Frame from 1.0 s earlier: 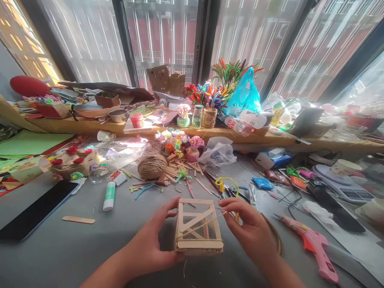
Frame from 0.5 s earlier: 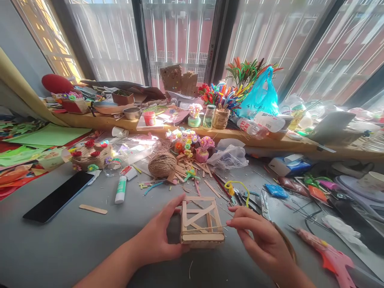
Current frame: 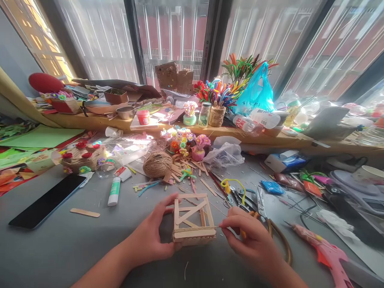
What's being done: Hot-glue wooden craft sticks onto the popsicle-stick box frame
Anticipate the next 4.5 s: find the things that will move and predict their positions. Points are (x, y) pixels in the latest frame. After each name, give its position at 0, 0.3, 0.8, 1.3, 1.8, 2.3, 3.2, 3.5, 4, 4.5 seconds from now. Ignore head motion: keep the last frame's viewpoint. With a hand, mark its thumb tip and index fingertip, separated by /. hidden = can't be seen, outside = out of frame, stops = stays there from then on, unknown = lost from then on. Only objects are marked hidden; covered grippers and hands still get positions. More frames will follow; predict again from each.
popsicle-stick box frame: (194, 220) (194, 220) (194, 217) (197, 220) (194, 220) (195, 220) (199, 221) (200, 219) (201, 223) (191, 226)
left hand: (175, 245)/(175, 196) (176, 243)/(174, 195) (187, 235)/(182, 184) (173, 238)/(181, 229) (175, 240)/(181, 241) (178, 228)/(170, 219) (203, 239)/(209, 210) (203, 241)/(211, 194) (198, 241)/(198, 193) (190, 254)/(180, 207)
right hand: (226, 228)/(220, 231) (224, 228)/(218, 231) (222, 227)/(216, 229) (224, 229)/(217, 233) (220, 231)/(214, 236) (220, 231)/(214, 236) (220, 230)/(215, 237) (224, 227)/(219, 221) (230, 223)/(221, 219) (215, 228)/(214, 234)

